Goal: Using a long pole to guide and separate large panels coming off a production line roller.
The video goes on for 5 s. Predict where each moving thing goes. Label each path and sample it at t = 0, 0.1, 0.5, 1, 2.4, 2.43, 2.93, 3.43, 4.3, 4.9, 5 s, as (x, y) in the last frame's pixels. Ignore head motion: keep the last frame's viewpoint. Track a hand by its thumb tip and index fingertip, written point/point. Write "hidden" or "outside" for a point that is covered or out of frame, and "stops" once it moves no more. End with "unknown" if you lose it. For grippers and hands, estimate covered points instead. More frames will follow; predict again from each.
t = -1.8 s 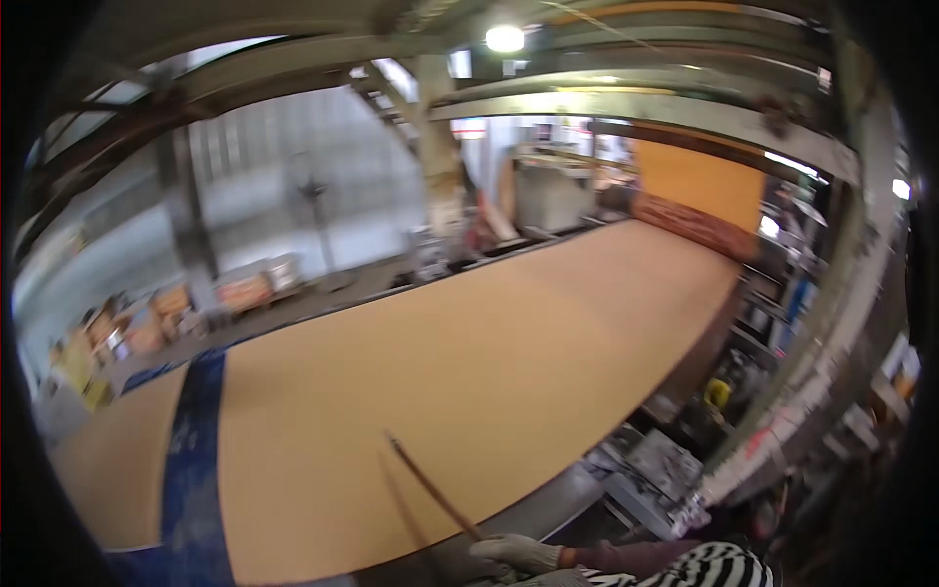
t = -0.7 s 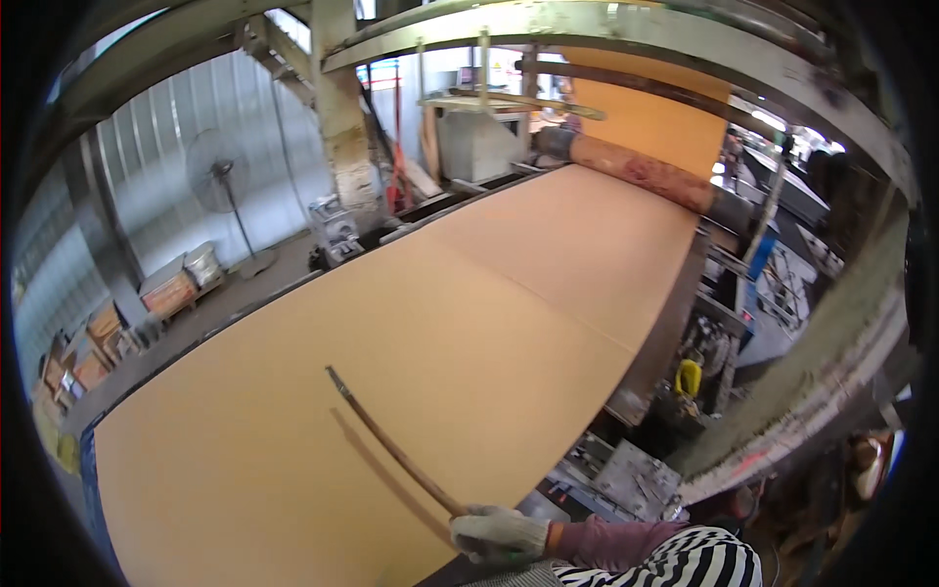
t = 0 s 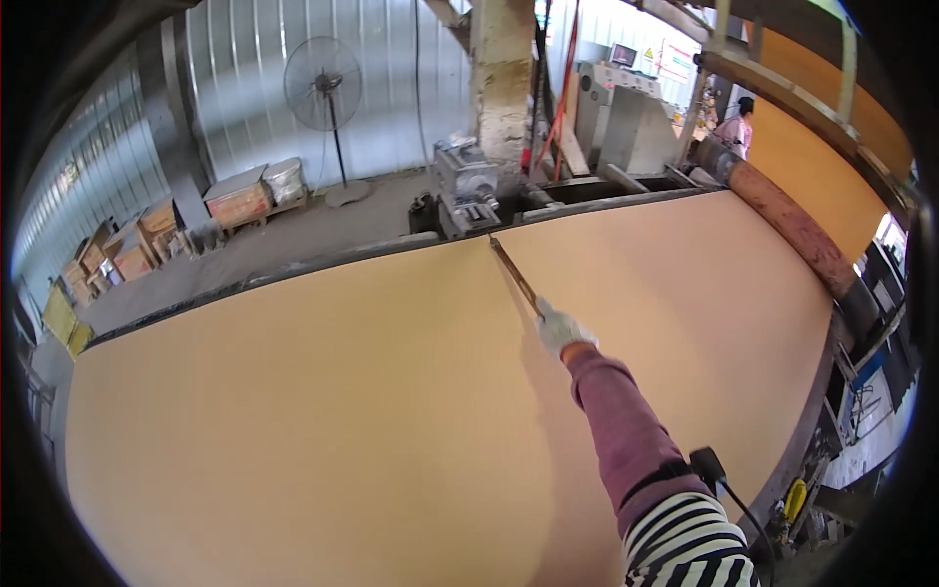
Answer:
long wooden pole with blade: (518, 277) (500, 278) outside (684, 574) outside outside (573, 569) (571, 474) (536, 431) outside outside
large tan panel: (308, 426) (287, 434) (268, 547) (201, 584) hidden hidden hidden hidden hidden hidden hidden
large tan panel: hidden hidden hidden hidden hidden hidden outside (425, 466) (268, 524) (199, 548) (174, 558)
right hand: (544, 321)/(545, 302) (525, 313)/(524, 297) outside outside outside outside outside (637, 540)/(619, 515) (616, 472)/(596, 458) unknown

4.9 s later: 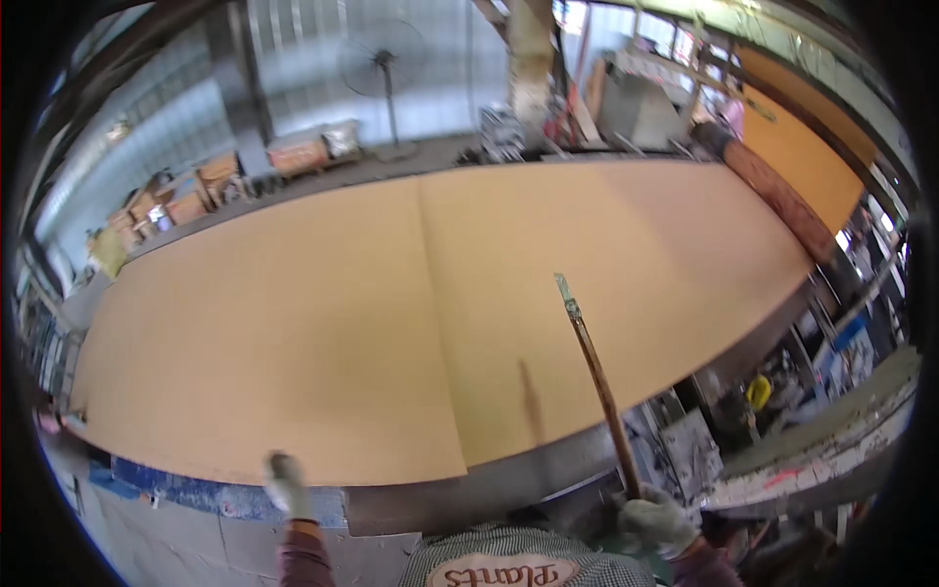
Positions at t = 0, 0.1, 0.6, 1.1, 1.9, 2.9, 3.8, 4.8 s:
long wooden pole with blade: (603, 390) (564, 384) (476, 408) (474, 412) (501, 383) (524, 190) (643, 426) (409, 396)
large tan panel: (279, 338) (253, 345) (253, 345) (253, 345) hidden hidden hidden hidden
large tan panel: (602, 293) (602, 293) (602, 293) (602, 293) (462, 322) (404, 221) (293, 325) (153, 363)
left hand: (278, 465)/(277, 461) (358, 478)/(359, 476) (425, 498)/(432, 497) (421, 505)/(430, 505) (326, 457)/(343, 451) (350, 466)/(361, 466) (264, 484)/(273, 482) (323, 495)/(336, 496)
right hand: (624, 508)/(618, 501) (589, 494)/(583, 490) (516, 498)/(528, 508) (506, 498)/(515, 508) (534, 478)/(537, 486) (540, 217)/(541, 209) (621, 543)/(630, 526) (417, 501)/(416, 492)

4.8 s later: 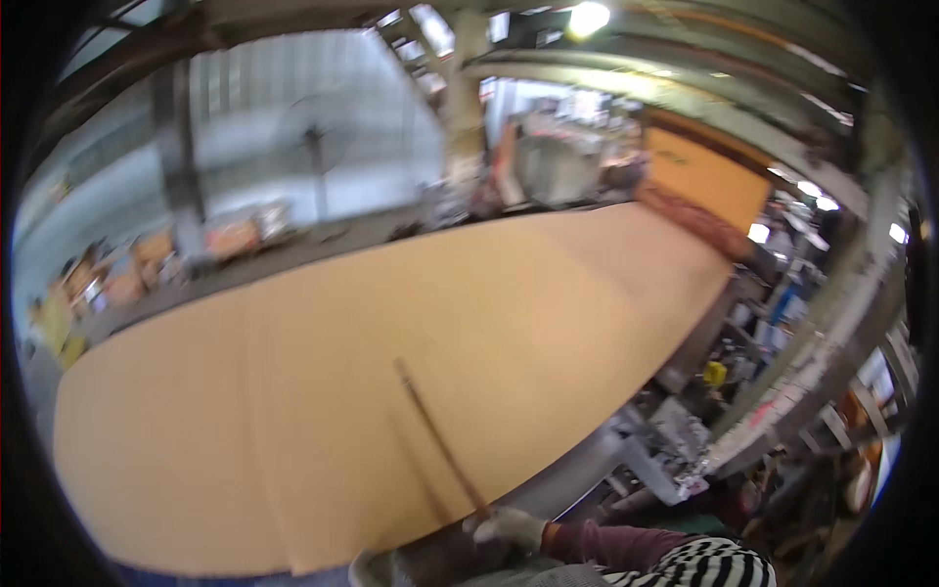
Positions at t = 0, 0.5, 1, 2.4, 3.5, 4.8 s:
long wooden pole with blade: (443, 443) (505, 420) (530, 389) (501, 297) (517, 430) (540, 417)
large tan panel: (455, 360) (455, 360) (455, 360) (368, 359) (234, 447) hidden
left hand: (381, 558)/(395, 555) (347, 549)/(361, 547) (389, 526)/(402, 526) (369, 570)/(375, 564) (429, 535)/(437, 536) (397, 525)/(408, 524)
right hand: (479, 533)/(472, 528) (549, 497)/(549, 495) (571, 447)/(569, 452) (536, 316)/(526, 314) (563, 493)/(568, 499) (576, 484)/(576, 490)

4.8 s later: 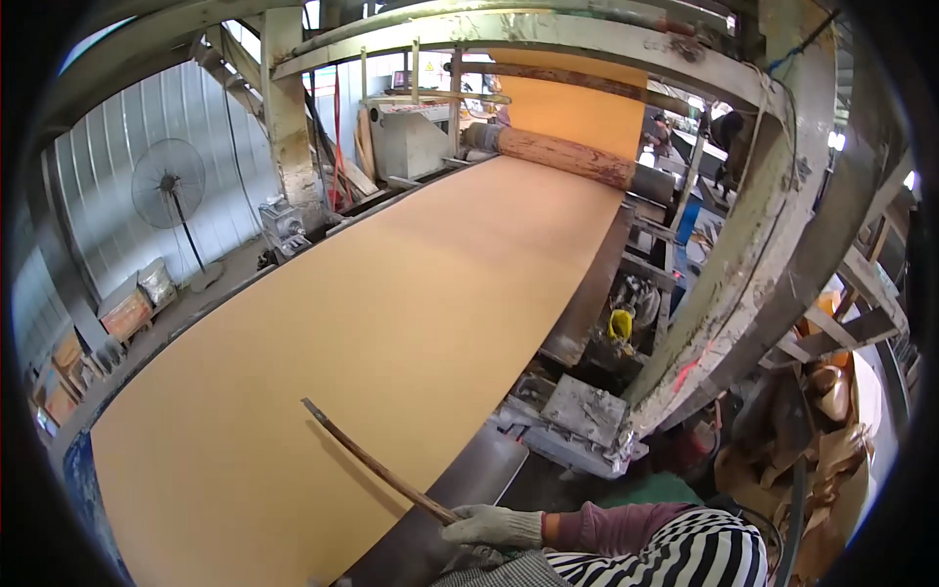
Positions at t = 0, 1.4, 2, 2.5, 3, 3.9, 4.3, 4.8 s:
long wooden pole with blade: (376, 467) (307, 288) (562, 500) (435, 358) (302, 494) (386, 432) (346, 385) (376, 288)
large tan panel: (308, 404) hidden (214, 489) (149, 562) hidden hidden hidden hidden
large tan panel: hidden hidden (319, 380) (319, 380) (319, 380) (319, 380) (319, 380) (268, 360)
right hand: (441, 532)/(449, 534) (330, 294)/(326, 292) (627, 535)/(622, 511) (430, 452)/(432, 455) (361, 578)/(361, 578) (442, 492)/(449, 496) (413, 433)/(421, 444) (414, 315)/(409, 307)

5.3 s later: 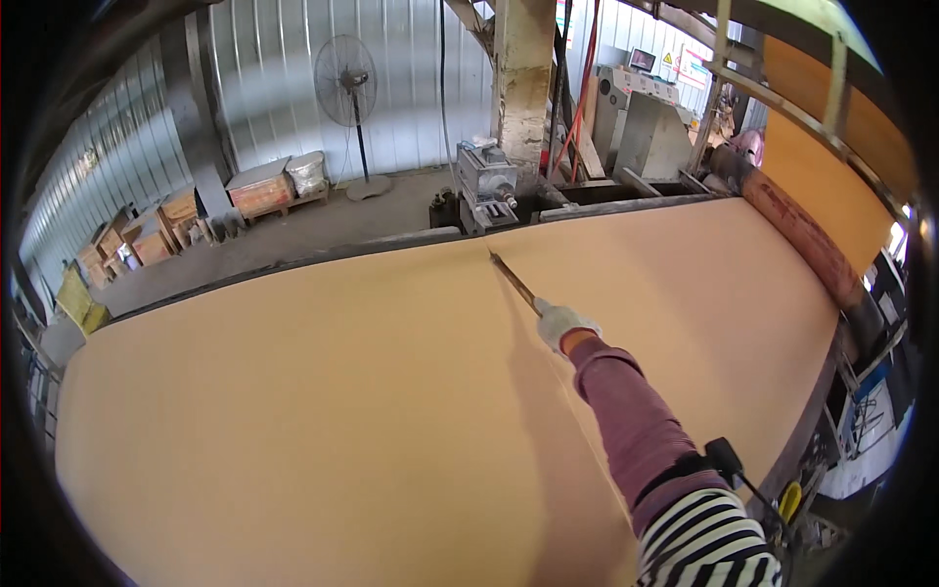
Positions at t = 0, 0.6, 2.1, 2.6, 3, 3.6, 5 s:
long wooden pole with blade: (518, 285) outside outside outside (548, 541) (559, 279) (705, 569)
large tan panel: (308, 426) (243, 508) hidden hidden hidden hidden hidden
large tan panel: hidden (473, 491) (473, 491) (473, 491) (473, 491) (363, 387) (152, 521)

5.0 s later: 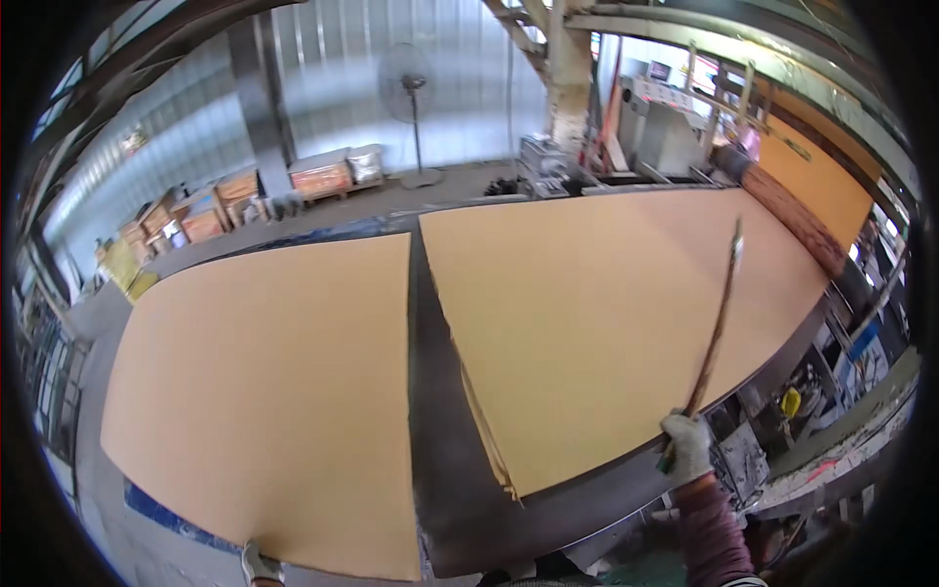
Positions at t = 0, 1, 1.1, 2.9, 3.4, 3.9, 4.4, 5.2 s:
long wooden pole with blade: (717, 335) (552, 416) (556, 414) (586, 233) (705, 515) (659, 393) (633, 334) (618, 399)
large tan panel: (602, 323) (602, 323) (602, 323) (445, 306) (387, 380) (287, 392) stops
large tan panel: hidden hidden hidden hidden (681, 320) (681, 320) (546, 333) (508, 337)
left hand: (256, 540)/(263, 534) (407, 514)/(416, 512) (414, 512)/(421, 510) (425, 531)/(427, 530) (289, 522)/(293, 520) (539, 502)/(547, 499) (446, 500)/(447, 490) (489, 516)/(483, 504)
right hand: (665, 422)/(668, 424) (594, 509)/(595, 500) (596, 508)/(595, 501) (614, 251)/(607, 244) (780, 540)/(774, 522) (737, 468)/(724, 439) (724, 398)/(705, 380) (663, 468)/(670, 481)

